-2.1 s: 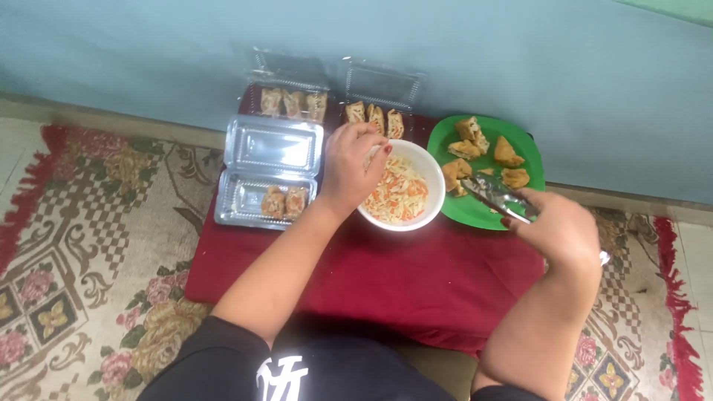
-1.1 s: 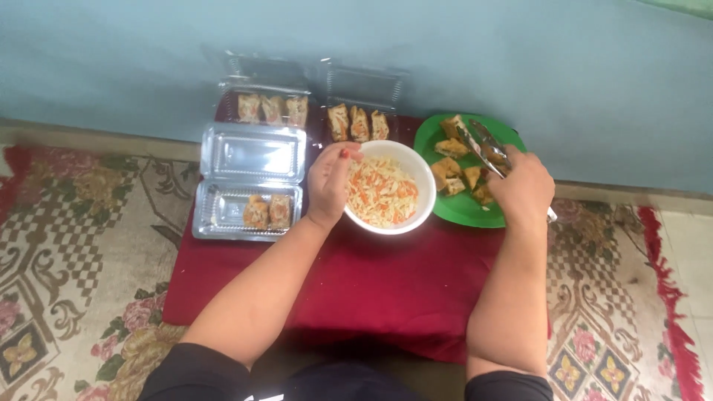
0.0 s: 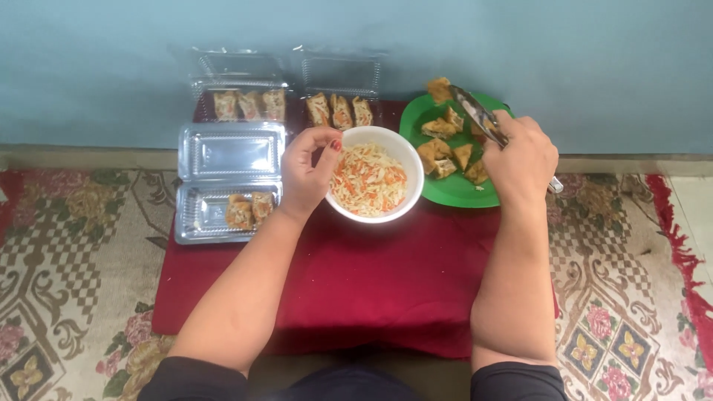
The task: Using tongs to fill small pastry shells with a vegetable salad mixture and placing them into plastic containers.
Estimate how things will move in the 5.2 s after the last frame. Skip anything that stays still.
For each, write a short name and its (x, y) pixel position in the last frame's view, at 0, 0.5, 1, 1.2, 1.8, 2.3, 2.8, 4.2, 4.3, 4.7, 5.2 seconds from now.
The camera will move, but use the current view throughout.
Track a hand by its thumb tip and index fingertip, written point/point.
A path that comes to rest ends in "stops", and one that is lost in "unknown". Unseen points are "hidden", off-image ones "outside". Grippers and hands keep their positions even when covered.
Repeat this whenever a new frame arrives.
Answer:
metal tongs: (494, 129) (434, 158) (449, 156) (443, 155) (449, 166) (422, 159) (426, 155) (403, 172) (403, 169) (442, 164) (426, 163)
fried triangular pastry shell: (440, 90) (362, 135) (345, 131) (346, 137) (345, 145) (336, 136) (348, 142) (336, 132) stops
left hand: (340, 142)/(341, 137) (343, 137)/(350, 126) (334, 134)/(339, 113) (338, 136)/(339, 115) (346, 146)/(339, 135) (345, 142)/(338, 122) (347, 150)/(349, 130) (349, 161)/(334, 118) stops
right hand: (491, 141)/(496, 116) (435, 170)/(428, 148) (448, 179)/(447, 139) (446, 180)/(446, 140) (447, 190)/(450, 144) (413, 181)/(419, 138) (415, 175)/(423, 135) (401, 170)/(397, 167) (403, 167)/(395, 162) (438, 164)/(439, 166) (430, 172)/(419, 155)

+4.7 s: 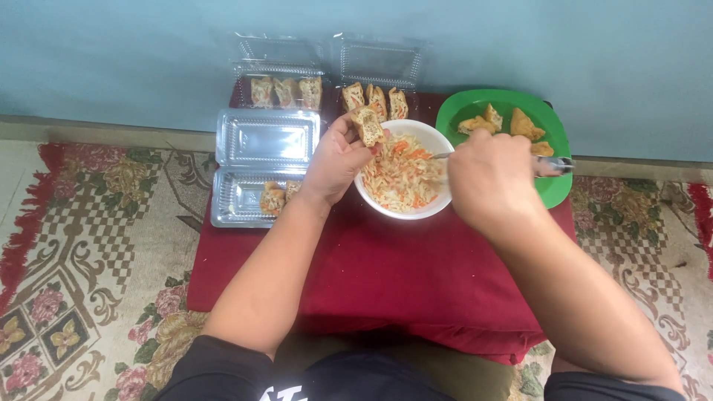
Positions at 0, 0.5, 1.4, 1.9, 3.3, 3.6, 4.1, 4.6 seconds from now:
metal tongs: (477, 165) (460, 163) (460, 173) (463, 183) (453, 156) (464, 171) stops
fried triangular pastry shell: (369, 126) (369, 125) (371, 121) (374, 123) (384, 132) (384, 133) (385, 138) (391, 135)
left hand: (381, 153)/(367, 110) (382, 151)/(365, 109) (380, 150)/(363, 101) (385, 150)/(367, 101) (388, 164)/(373, 101) (388, 164)/(375, 101) (390, 166)/(383, 105) (392, 164)/(382, 107)
right hand: (473, 164)/(474, 166) (464, 172)/(454, 153) (456, 187)/(451, 163) (465, 202)/(457, 174) (448, 177)/(448, 146) (467, 188)/(460, 161) (465, 184)/(466, 154) (470, 190)/(467, 156)

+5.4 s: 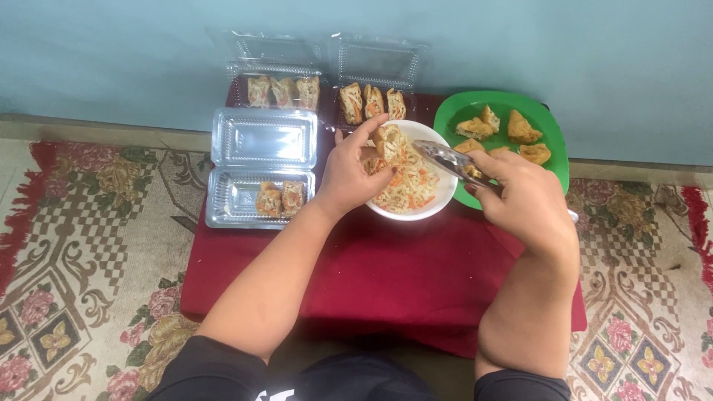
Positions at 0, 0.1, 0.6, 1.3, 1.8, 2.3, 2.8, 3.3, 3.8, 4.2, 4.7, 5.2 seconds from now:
metal tongs: (475, 174) (475, 176) (466, 177) (506, 157) (476, 146) (497, 155) (467, 161) (472, 169) (475, 166) (457, 165) (480, 166) (468, 159)
fried triangular pastry shell: (389, 143) (383, 137) (383, 138) (387, 144) (382, 143) (388, 142) (387, 143) (388, 143) (386, 142) (384, 143) (376, 132) (377, 134)
left hand: (393, 172)/(386, 117) (392, 161)/(380, 110) (395, 163)/(379, 115) (395, 172)/(384, 123) (392, 172)/(384, 121) (396, 171)/(384, 123) (400, 172)/(382, 122) (396, 173)/(383, 120) (390, 172)/(380, 114) (389, 171)/(380, 115) (387, 161)/(370, 110) (387, 158)/(368, 110)
right hand: (474, 194)/(470, 160) (473, 194)/(469, 161) (476, 195)/(472, 183) (507, 174)/(494, 142) (475, 164)/(461, 131) (501, 171)/(480, 136) (466, 178)/(453, 155) (471, 179)/(457, 162) (474, 178)/(461, 157) (454, 179)/(444, 156) (473, 178)/(470, 158) (468, 170)/(464, 162)

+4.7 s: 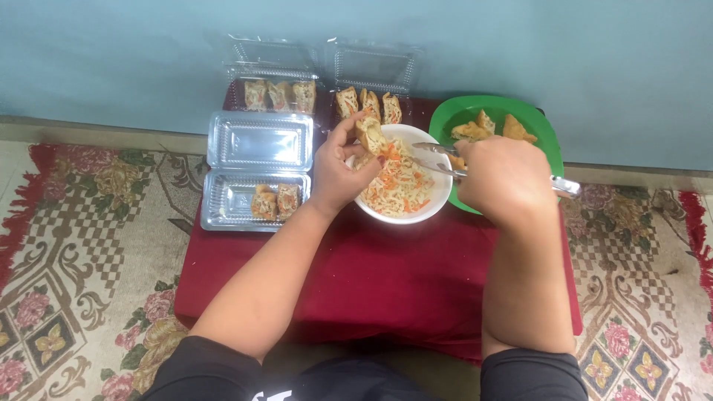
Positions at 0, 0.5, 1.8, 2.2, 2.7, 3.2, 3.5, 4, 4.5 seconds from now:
metal tongs: (474, 167) (462, 161) (451, 155) (462, 158) (468, 163) (459, 163) (474, 161) (458, 174) (469, 162)
fried triangular pastry shell: (371, 135) (371, 136) (377, 142) (378, 143) stops
left hand: (382, 163)/(365, 113) (382, 160)/(363, 114) (391, 167)/(372, 120) (392, 170)/(375, 122) (390, 177)/(378, 129) stops
right hand: (467, 179)/(464, 160) (462, 171)/(458, 164) (445, 170)/(440, 148) (456, 169)/(445, 141) (462, 176)/(453, 144) (454, 176)/(440, 144) (468, 170)/(452, 144) (467, 185)/(440, 150) (464, 174)/(450, 142)

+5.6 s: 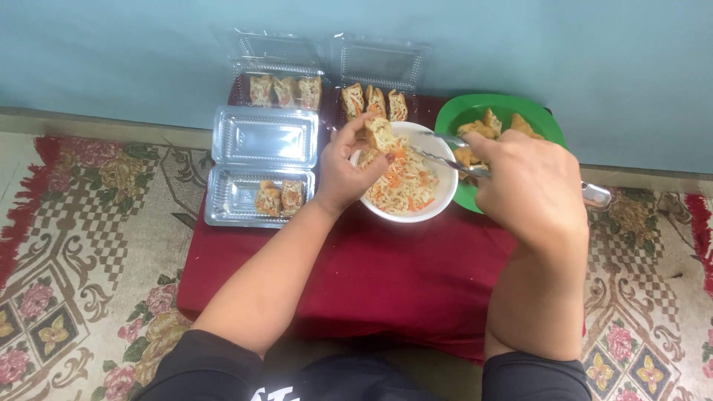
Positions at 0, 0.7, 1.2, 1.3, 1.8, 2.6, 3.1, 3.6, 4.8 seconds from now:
metal tongs: (485, 164) (463, 160) (480, 153) (475, 151) (464, 148) (458, 156) (465, 152) (469, 150) (451, 163)
left hand: (390, 160)/(374, 116) (390, 156)/(371, 115) (395, 160)/(375, 118) (395, 159)/(376, 119) (383, 153)/(381, 117) (372, 150)/(385, 122) (389, 166)/(388, 123) (380, 162)/(376, 118) (363, 138)/(377, 120)
right hand: (497, 182)/(473, 134) (468, 173)/(452, 158) (472, 166)/(460, 141) (464, 161)/(454, 133) (459, 163)/(443, 126) (461, 176)/(446, 139) (460, 166)/(449, 132) (478, 169)/(460, 123) (444, 171)/(431, 148)

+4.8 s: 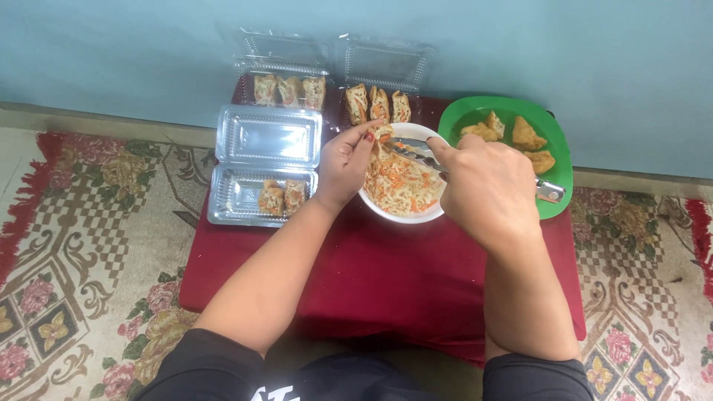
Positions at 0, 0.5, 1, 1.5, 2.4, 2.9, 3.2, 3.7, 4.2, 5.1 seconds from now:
metal tongs: (457, 165) (459, 166) (473, 158) (460, 154) (486, 150) (456, 155) (478, 152) (454, 162) (452, 161) (440, 162)
left hand: (369, 138)/(383, 121) (369, 136)/(383, 120) (353, 125)/(361, 113) (356, 124)/(361, 114) (364, 131)/(371, 115) stops
right hand: (449, 172)/(437, 149) (447, 168)/(436, 142) (468, 171)/(452, 144) (465, 165)/(440, 150) (499, 163)/(475, 134) (460, 173)/(447, 141) (485, 170)/(467, 128) (452, 176)/(439, 143) (451, 172)/(439, 145) (442, 178)/(432, 150)

